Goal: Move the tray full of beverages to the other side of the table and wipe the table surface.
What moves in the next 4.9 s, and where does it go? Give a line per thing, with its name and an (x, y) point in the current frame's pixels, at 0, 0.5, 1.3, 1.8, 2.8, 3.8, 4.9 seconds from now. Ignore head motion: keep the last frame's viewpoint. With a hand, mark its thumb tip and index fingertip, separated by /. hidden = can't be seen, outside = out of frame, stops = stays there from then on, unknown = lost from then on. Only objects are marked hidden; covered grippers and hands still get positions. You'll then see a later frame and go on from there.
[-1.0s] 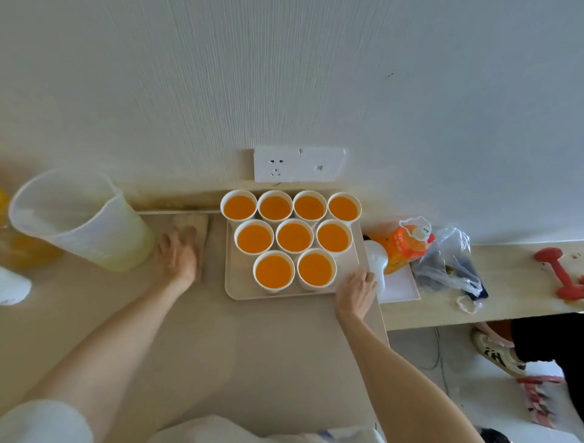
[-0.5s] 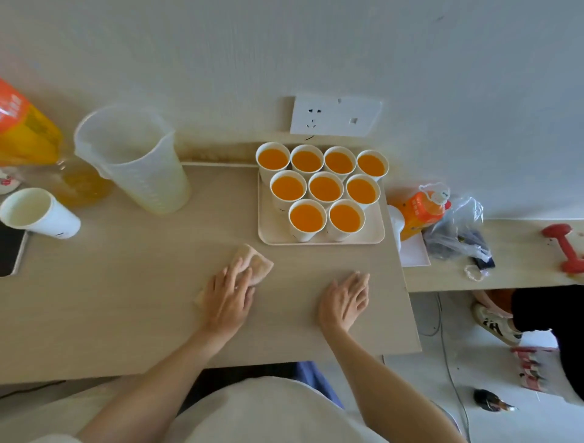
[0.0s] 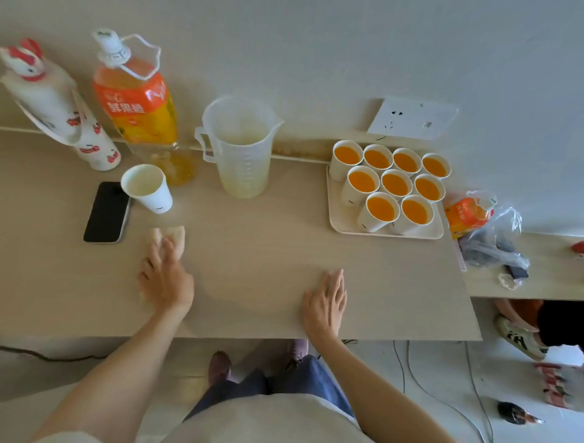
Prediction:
beige cloth: (164, 256) (130, 274) (273, 293) (286, 284) (282, 280) stops
empty white paper cup: (148, 188) (148, 188) (148, 188) (148, 188) (150, 188) (306, 175) (303, 170)
left hand: (177, 273)/(167, 244) (140, 292)/(146, 264) (264, 306)/(292, 291) (288, 310)/(285, 279) (132, 189)/(128, 192) (294, 165)/(297, 174) (281, 170)/(277, 177)
right hand: (314, 288)/(331, 269) (284, 300)/(307, 284) (333, 295)/(344, 276) (315, 292)/(320, 269) (188, 230)/(189, 199) (294, 187)/(319, 175) (309, 201)/(314, 195)

